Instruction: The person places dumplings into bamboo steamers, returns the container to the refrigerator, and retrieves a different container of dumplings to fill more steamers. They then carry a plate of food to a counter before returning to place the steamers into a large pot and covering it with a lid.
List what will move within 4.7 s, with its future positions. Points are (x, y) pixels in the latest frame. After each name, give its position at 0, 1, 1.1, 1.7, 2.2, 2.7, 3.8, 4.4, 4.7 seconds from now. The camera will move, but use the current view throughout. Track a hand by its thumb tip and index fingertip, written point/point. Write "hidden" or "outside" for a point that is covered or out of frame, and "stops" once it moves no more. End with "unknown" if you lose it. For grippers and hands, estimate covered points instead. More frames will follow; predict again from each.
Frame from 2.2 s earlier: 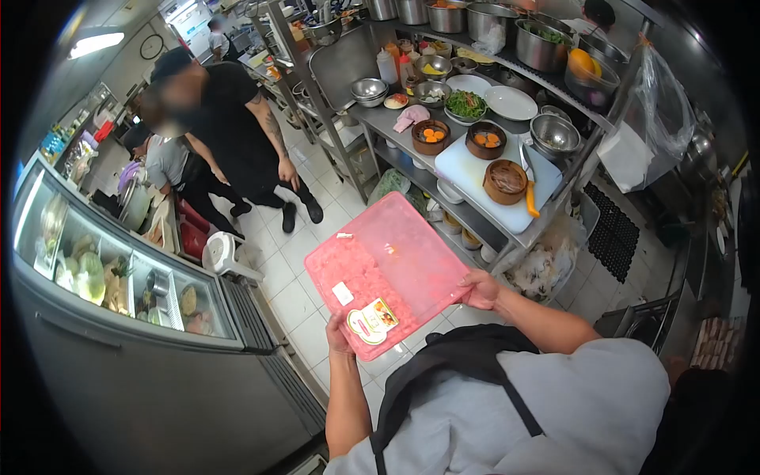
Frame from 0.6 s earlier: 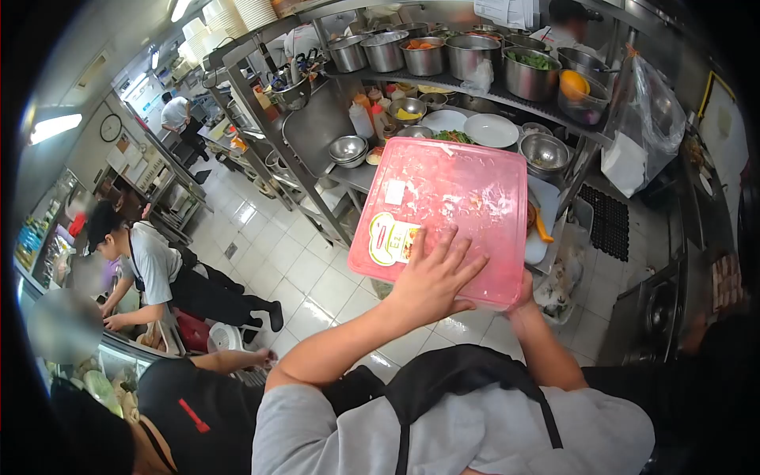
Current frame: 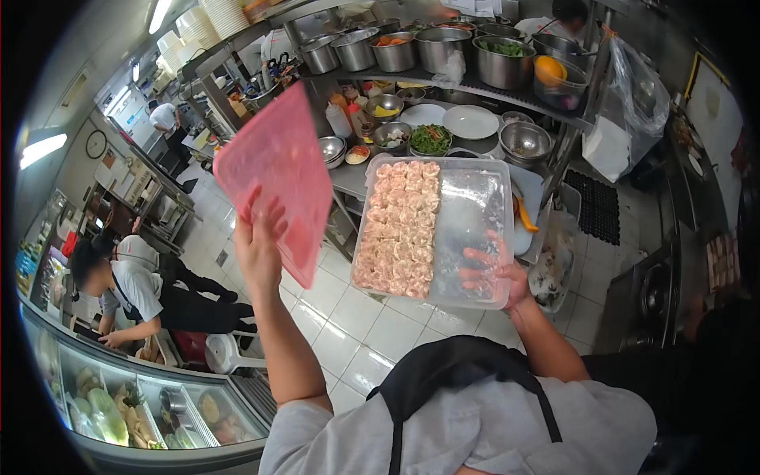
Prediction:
clear plastic dumpling container: (435, 233) (389, 240) (385, 246) (401, 254) (411, 260) (404, 258) (389, 253) stops
pink plastic lid: (279, 178) (375, 239) (373, 243) (385, 255) (397, 261) (390, 258) (375, 253) stops
left hand: (261, 209)/(260, 188) (355, 272)/(354, 256) (354, 274)/(350, 260) (365, 281)/(360, 268) (372, 285)/(372, 272) (366, 281)/(367, 267) (357, 280)/(349, 267) (358, 282)/(356, 266) (362, 281)/(355, 266)
right hand: (500, 272)/(488, 233) (403, 272)/(426, 255) (401, 272)/(426, 258) (408, 284)/(434, 263) (418, 286)/(436, 271) (425, 288)/(423, 283) (406, 275)/(411, 269) (408, 275)/(416, 276) (406, 273)/(415, 265)

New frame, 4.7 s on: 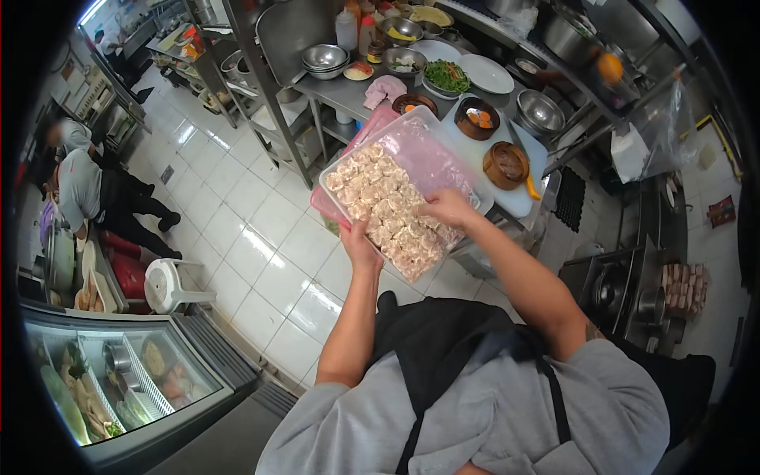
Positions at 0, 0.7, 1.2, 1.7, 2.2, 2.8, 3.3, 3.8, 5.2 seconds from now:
clear plastic dumpling container: (406, 192) (409, 194) (401, 192) (404, 192) (407, 179) (429, 153) (436, 145) (431, 143) (420, 151)
pink plastic lid: (388, 186) (392, 189) (386, 191) (387, 187) (392, 176) (418, 150) (420, 141) (415, 140) (406, 149)
raw dumpling: hidden (459, 227) (457, 203) (458, 185) (461, 173) (479, 136) (472, 160) (476, 152) (487, 126)
raw dumpling: hidden hidden (447, 194) (444, 182) (446, 170) (467, 138) hidden hidden (469, 143)
raw dumpling: hidden hidden (437, 188) (430, 182) (432, 170) (456, 140) hidden hidden (457, 137)
raw dumpling: hidden hidden (429, 182) (417, 182) (419, 170) (445, 143) hidden hidden (446, 131)
left hand: (365, 217)/(355, 197) (365, 216)/(357, 197) (355, 218)/(360, 201) (352, 215)/(356, 196) (360, 206)/(365, 190) (394, 179)/(392, 166) (398, 169)/(393, 157) (396, 169)/(388, 157) (391, 181)/(379, 169)
right hand: (417, 215)/(424, 207) (423, 205)/(420, 209) (463, 214)/(466, 194) (459, 182)/(461, 184) (456, 172)/(454, 167) (480, 138)/(475, 134) (477, 167)/(472, 153) (478, 158)/(475, 144) (487, 113)/(482, 112)

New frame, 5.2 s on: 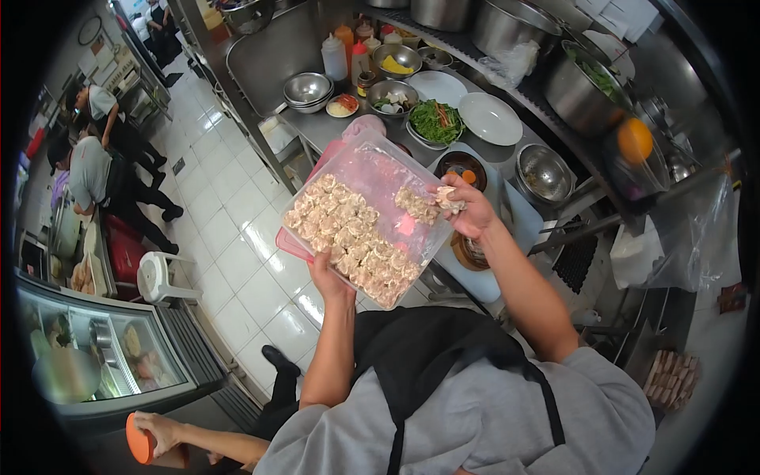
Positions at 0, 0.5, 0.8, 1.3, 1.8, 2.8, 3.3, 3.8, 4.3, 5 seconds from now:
clear plastic dumpling container: (369, 217) (372, 223) (378, 227) (387, 229) (377, 228) (368, 233) (370, 232) (365, 225) (361, 230) (360, 234)
pink plastic lid: (354, 214) (358, 216) (364, 221) (373, 227) (371, 229) (363, 236) (364, 233) (351, 225) (346, 230) (344, 231)
raw dumpling: (449, 199) (459, 208) (462, 215) (497, 224) (495, 243) (478, 225) (478, 235) (475, 228) stops
raw dumpling: (429, 214) (431, 223) (434, 226) (437, 229) (426, 223) (413, 226) (420, 224) (421, 219) (416, 205) (405, 217)
raw dumpling: (416, 205) (419, 215) (421, 217) (425, 219) (414, 215) (401, 218) (407, 218) (410, 213) (404, 203) (390, 223)
raw dumpling: (404, 197) (405, 206) (409, 209) (412, 210) (402, 207) (389, 211) (395, 209) (399, 206) (390, 203) (375, 230)
left hand: (327, 251)/(324, 232) (327, 256)/(326, 238) (330, 258)/(332, 237) (330, 258)/(335, 236) (328, 258)/(330, 236) (322, 266)/(323, 245) (324, 266)/(325, 245) (325, 266)/(323, 244) stops
right hand: (449, 185)/(445, 181) (450, 208)/(452, 203) (462, 226)/(465, 203) (496, 227)/(495, 216) (508, 230)/(505, 227) (488, 230)/(486, 211) (489, 233)/(492, 210) (416, 227)/(426, 216) (415, 216)/(422, 206) (406, 221)/(414, 218)

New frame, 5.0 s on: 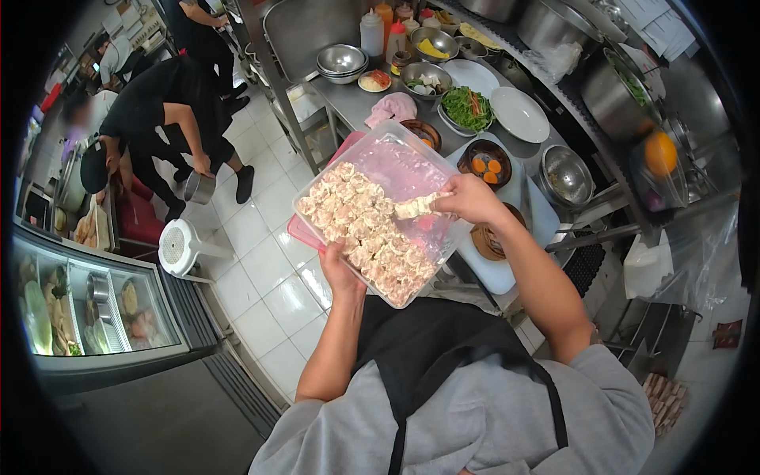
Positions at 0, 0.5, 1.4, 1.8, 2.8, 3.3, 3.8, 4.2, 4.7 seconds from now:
clear plastic dumpling container: (387, 213) (385, 217) (397, 216) (397, 217) (407, 216) (406, 214) (402, 215) (394, 216) (408, 218)
pink plastic lid: (370, 208) (366, 212) (386, 215) (387, 219) (390, 210) (389, 207) (388, 213) (382, 217) (394, 215)
raw dumpling: (437, 201) (429, 223) (516, 232) (530, 224) (515, 224) stops
raw dumpling: (420, 205) (415, 225) (417, 233) (415, 231) (453, 226) (452, 233) (526, 201) (515, 240) (511, 234)
raw dumpling: (404, 210) (407, 233) (405, 233) (399, 230) (437, 233) (440, 245) (445, 240) (436, 239) (448, 245)
left hand: (341, 242)/(340, 221) (342, 244)/(336, 222) (345, 241)/(349, 223) (346, 242)/(349, 222) (361, 243)/(353, 218) (359, 243)/(351, 217) (353, 245)/(350, 224) (348, 246)/(349, 225) (355, 245)/(356, 223)
right hand: (438, 205)/(445, 203) (424, 222)/(423, 226) (502, 238)/(506, 226) (530, 233)/(533, 215) (454, 236)/(444, 220) (453, 239)/(448, 230) (515, 208)/(513, 199) (513, 249)/(517, 232) (511, 240)/(511, 224)

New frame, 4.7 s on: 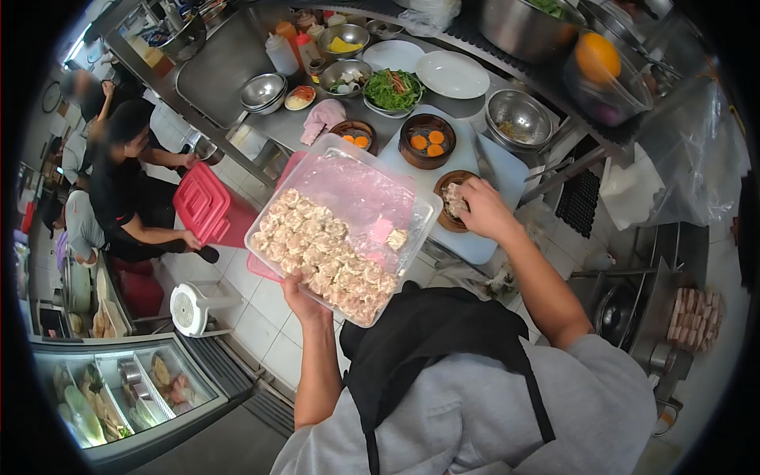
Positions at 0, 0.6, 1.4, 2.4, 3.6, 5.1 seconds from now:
clear plastic dumpling container: (343, 228) (345, 232) (381, 230) (484, 393) outside outside
pink plastic lid: (329, 230) (334, 235) (392, 227) (526, 431) outside outside
raw dumpling: (397, 239) (480, 203) (458, 200) (458, 200) hidden hidden
left hand: (298, 272)/(300, 249) (302, 275)/(304, 253) (309, 273)/(320, 241) (463, 362)/(483, 357) outside outside
right hand: (460, 212)/(456, 196) (477, 210)/(483, 195) (467, 222)/(460, 210) (447, 448)/(457, 449) outside outside

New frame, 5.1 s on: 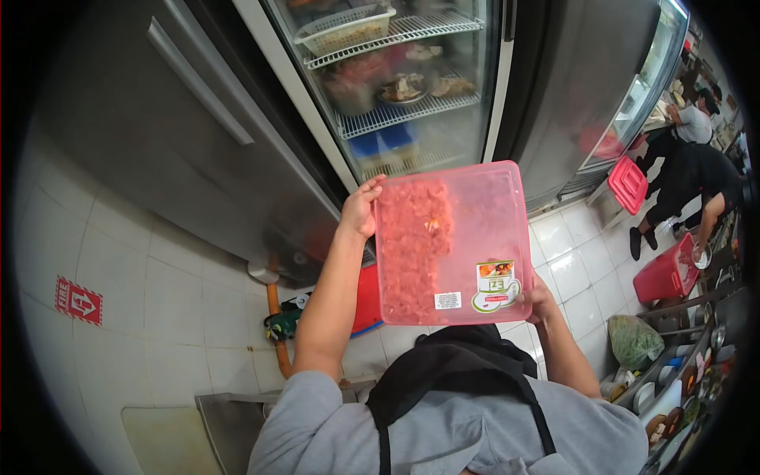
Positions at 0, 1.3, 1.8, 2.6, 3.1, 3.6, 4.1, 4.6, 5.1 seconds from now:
clear plastic dumpling container: (452, 247) (459, 203) (436, 232) (413, 191) (372, 137) (349, 130) hidden hidden hidden
pink plastic lid: (452, 245) (458, 201) (434, 229) (411, 186) (370, 131) hidden hidden hidden hidden
gray refrigerator door: (202, 131) (188, 162) (137, 286) (269, 375) (266, 375) (272, 376) (516, 209) (390, 221) (435, 401)
left hand: (376, 183)/(387, 177) (218, 127)/(216, 137) (233, 424)/(219, 415) outside outside outside (527, 241)/(517, 254) (479, 170)/(471, 173) outside
right hand: (518, 302)/(504, 255) (532, 237)/(511, 212) (500, 227)/(471, 217) (465, 184)/(446, 173) (424, 114)/(417, 103) (383, 110)/(385, 102) (494, 247)/(496, 245) (516, 295)/(515, 296) (449, 437)/(446, 436)

